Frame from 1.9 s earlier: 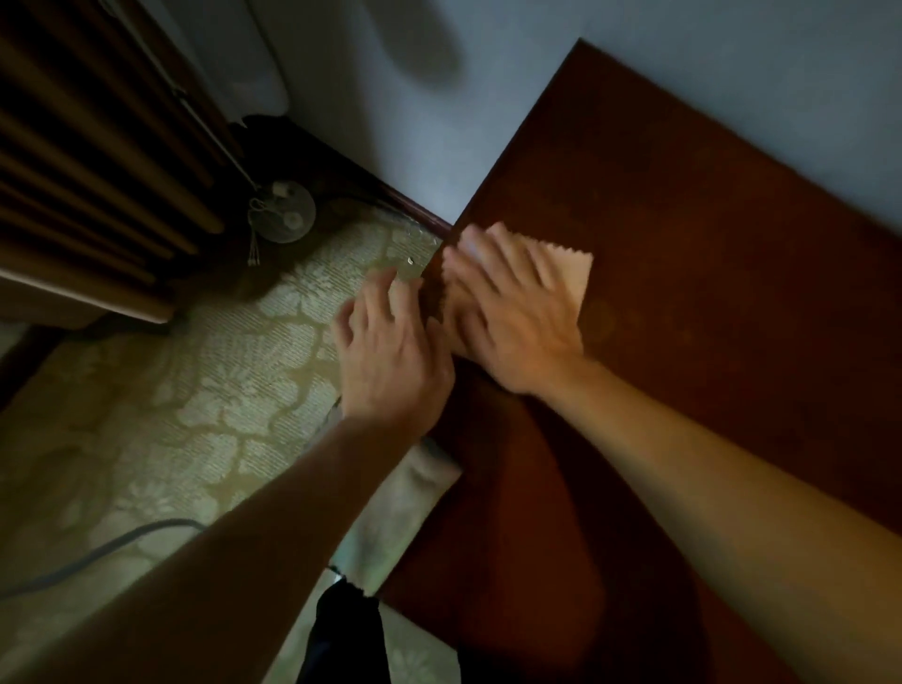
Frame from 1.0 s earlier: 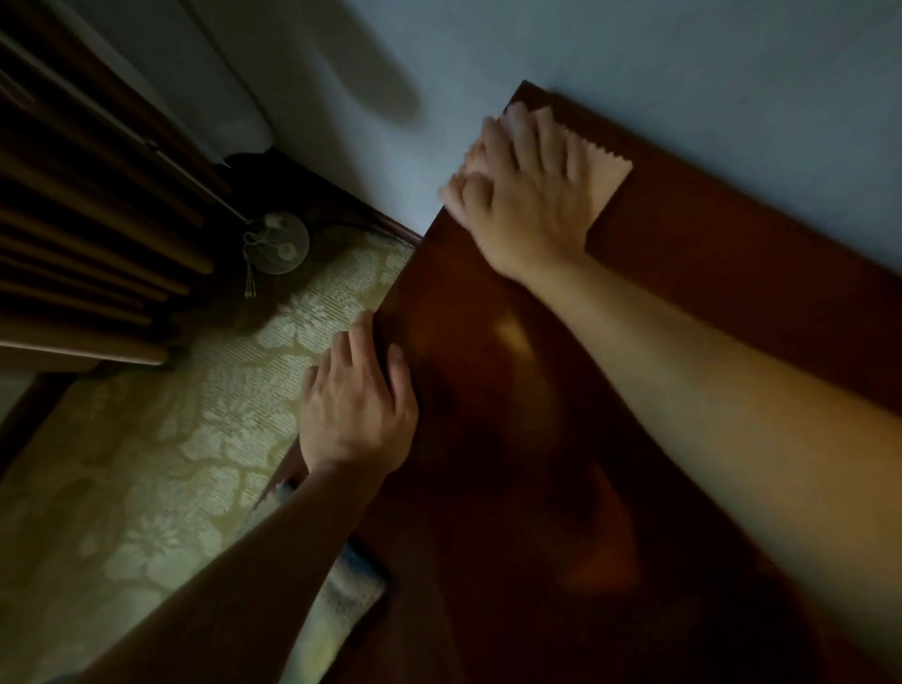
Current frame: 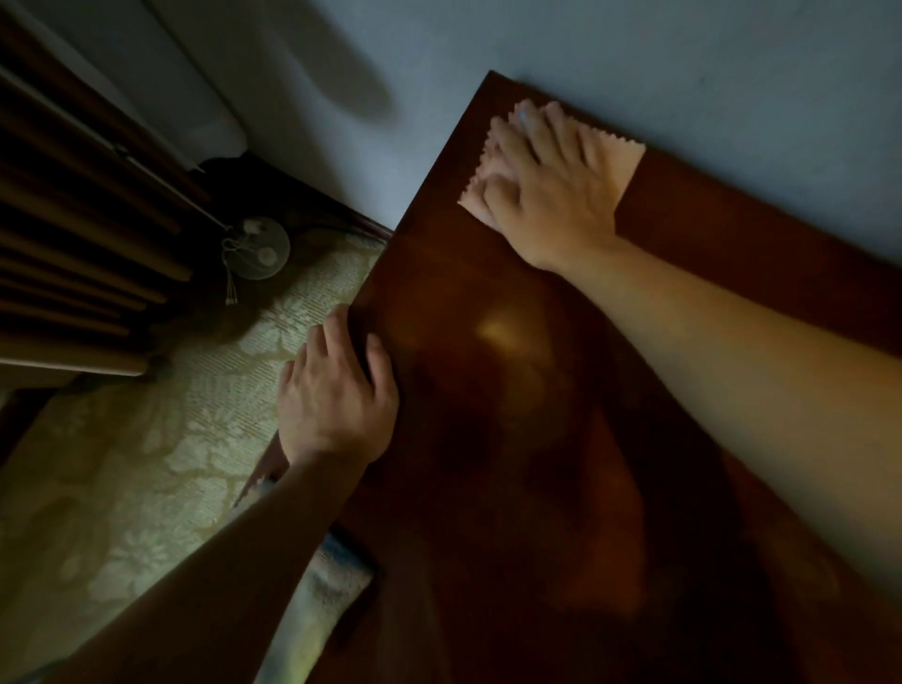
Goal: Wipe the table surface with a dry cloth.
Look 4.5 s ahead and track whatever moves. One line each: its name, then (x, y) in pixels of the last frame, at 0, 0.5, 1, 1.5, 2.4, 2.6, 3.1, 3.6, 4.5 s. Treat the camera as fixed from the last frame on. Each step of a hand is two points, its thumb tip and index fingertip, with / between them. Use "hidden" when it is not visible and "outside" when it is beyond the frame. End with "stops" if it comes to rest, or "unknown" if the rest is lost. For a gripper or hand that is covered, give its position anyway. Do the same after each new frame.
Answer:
small peach cloth with zigzag edges: (551, 172) (560, 188) (554, 262) (516, 367) (528, 439) (513, 493) (484, 564) (498, 516) (537, 632)
right hand: (496, 176)/(507, 117) (500, 192)/(514, 136) (487, 264)/(493, 206) (450, 380)/(449, 315) (456, 436)/(478, 364) (442, 499)/(450, 423) (413, 552)/(445, 475) (433, 496)/(470, 432) (471, 609)/(503, 535)

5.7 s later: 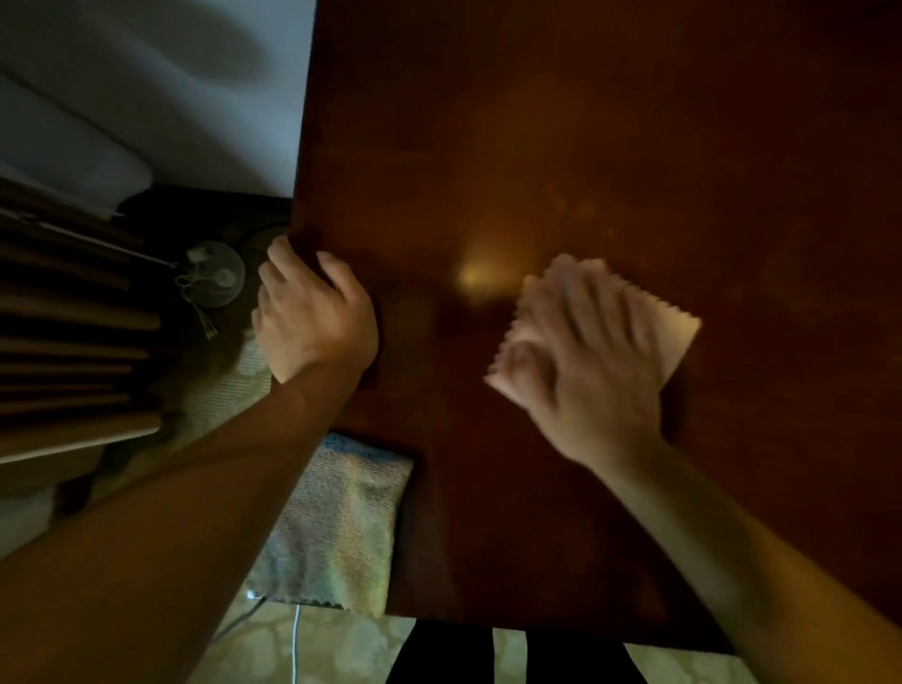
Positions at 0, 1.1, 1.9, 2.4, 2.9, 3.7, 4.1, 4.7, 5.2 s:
small peach cloth with zigzag edges: (592, 346) (585, 226) (605, 151) (579, 129) (538, 93) (565, 208) (527, 462) (585, 535) (683, 515)
left hand: (323, 254)/(286, 243) (322, 255)/(286, 248) (322, 255)/(287, 248) (324, 256)/(288, 249) (325, 260)/(291, 253) (325, 254)/(286, 244) (324, 253)/(282, 239) (504, 281)/(498, 222) (585, 273)/(565, 218)
right hand: (525, 340)/(541, 281) (517, 221)/(534, 161) (540, 147)/(564, 80) (513, 138)/(521, 71) (467, 106)/(473, 43) (496, 201)/(516, 141) (458, 467)/(473, 393) (519, 517)/(540, 448) (609, 495)/(634, 428)

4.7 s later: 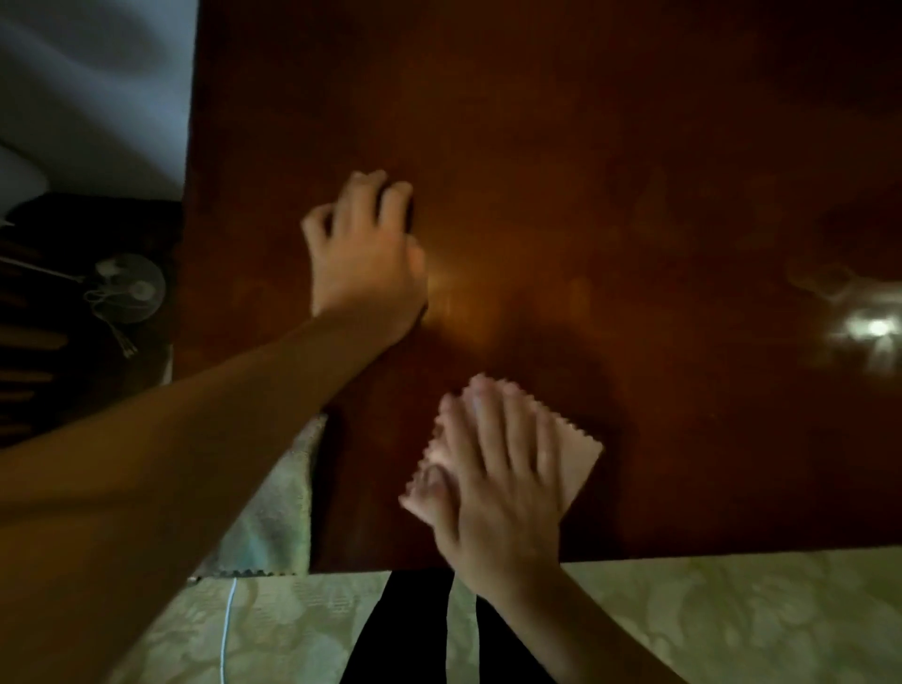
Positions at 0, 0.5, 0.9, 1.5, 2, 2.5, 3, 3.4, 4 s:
small peach cloth with zigzag edges: (500, 467) (585, 436) (605, 342) (587, 198) (579, 99) (580, 127) (572, 157) (554, 41) (548, 68)
left hand: (405, 237)/(394, 182) (479, 225)/(458, 178) stops
right hand: (438, 459)/(455, 394) (520, 428)/(538, 366) (551, 333)/(566, 282) (528, 190)/(547, 144) (522, 103)/(531, 47) (516, 139)/(524, 79) (512, 164)/(514, 109) (493, 47)/outside (488, 73)/(496, 18)

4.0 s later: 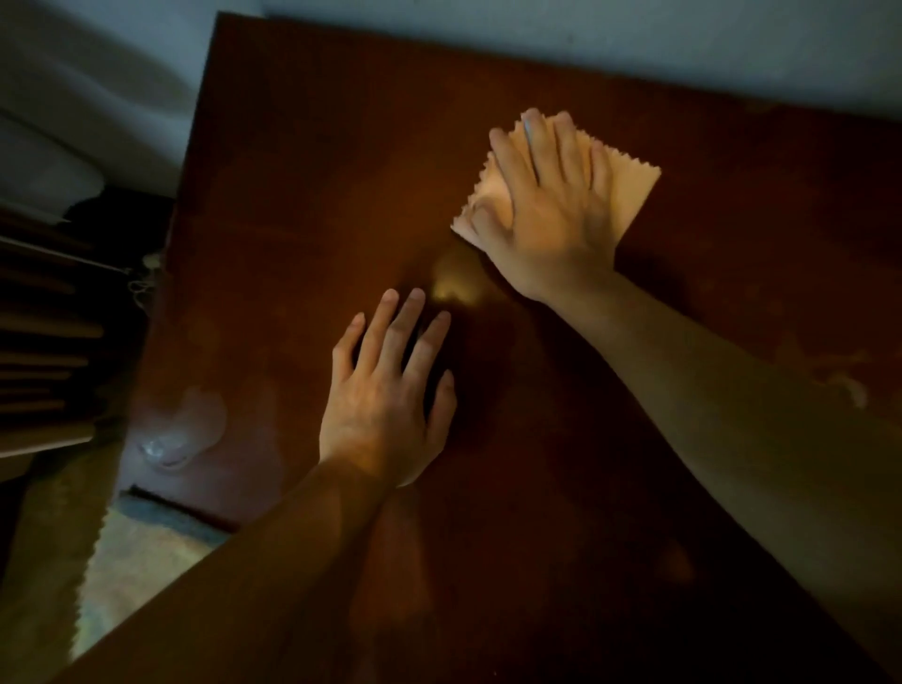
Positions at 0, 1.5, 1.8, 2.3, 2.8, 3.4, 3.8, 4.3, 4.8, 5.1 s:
small peach cloth with zigzag edges: (555, 196) (734, 250) (717, 225) (694, 257) (661, 378) (664, 509) (581, 645) (507, 650) (656, 657) (795, 671)
left hand: (446, 368)/(434, 309) (549, 377)/(536, 320) (548, 377)/(536, 319) (547, 374)/(541, 318) (544, 373)/(535, 319) (549, 377)/(538, 318) (551, 378)/(539, 316) (552, 380)/(544, 317) (592, 410)/(585, 348) (593, 413)/(586, 348)
right hand: (484, 200)/(507, 133) (667, 227)/(709, 176) (650, 208)/(682, 154) (635, 246)/(657, 193) (587, 366)/(618, 301) (598, 484)/(631, 419) (510, 618)/(556, 547) (447, 620)/(495, 558) (606, 594)/(678, 564) (742, 609)/(802, 570)

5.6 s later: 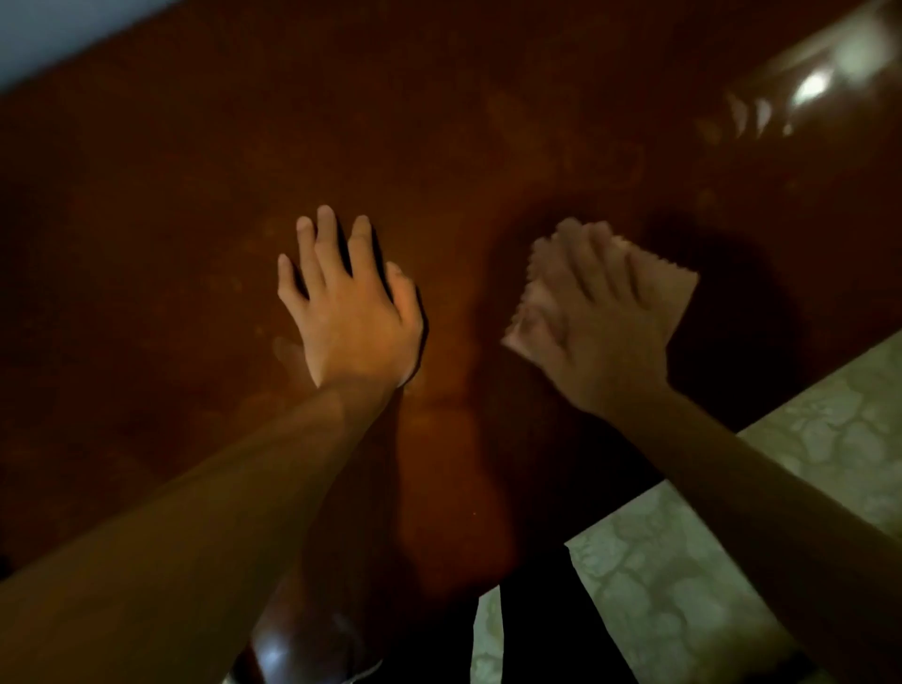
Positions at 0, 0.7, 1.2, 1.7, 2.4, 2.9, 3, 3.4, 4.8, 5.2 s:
small peach cloth with zigzag edges: (600, 303) (574, 285) (571, 283) (569, 283) (551, 281) (535, 266) (528, 266) (526, 248) (557, 150) (493, 165)
right hand: (530, 306)/(548, 239) (507, 277)/(543, 211) (501, 282)/(538, 210) (497, 285)/(536, 211) (477, 281)/(515, 210) (461, 254)/(503, 192) (452, 262)/(489, 195) (458, 226)/(493, 171) (490, 159)/(505, 99) (432, 189)/(427, 129)

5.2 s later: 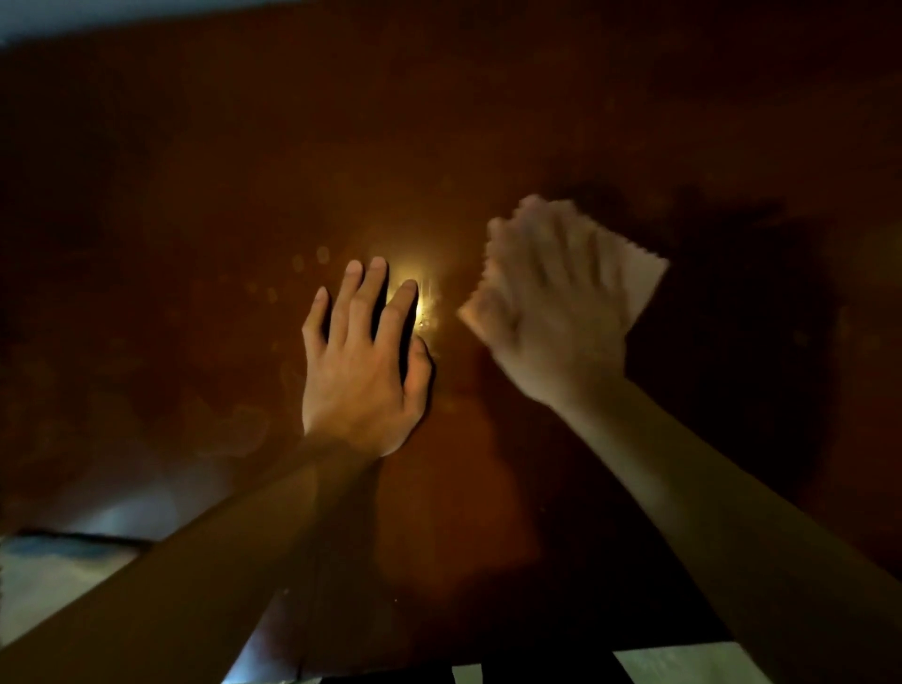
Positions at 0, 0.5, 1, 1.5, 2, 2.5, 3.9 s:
small peach cloth with zigzag edges: (561, 282) (532, 264) (521, 220) (467, 124) (580, 46) (622, 54) (566, 514)
left hand: (416, 334)/(399, 278) (416, 336)/(399, 281) (422, 241)/(398, 184) (422, 247)/(396, 190) (423, 247)/(390, 192) (420, 242)/(391, 191) (436, 268)/(432, 214)
right hand: (490, 281)/(513, 217) (463, 268)/(475, 204) (452, 230)/(464, 171) (393, 132)/(408, 63) (491, 39)/outside (548, 51)/outside (496, 486)/(558, 428)

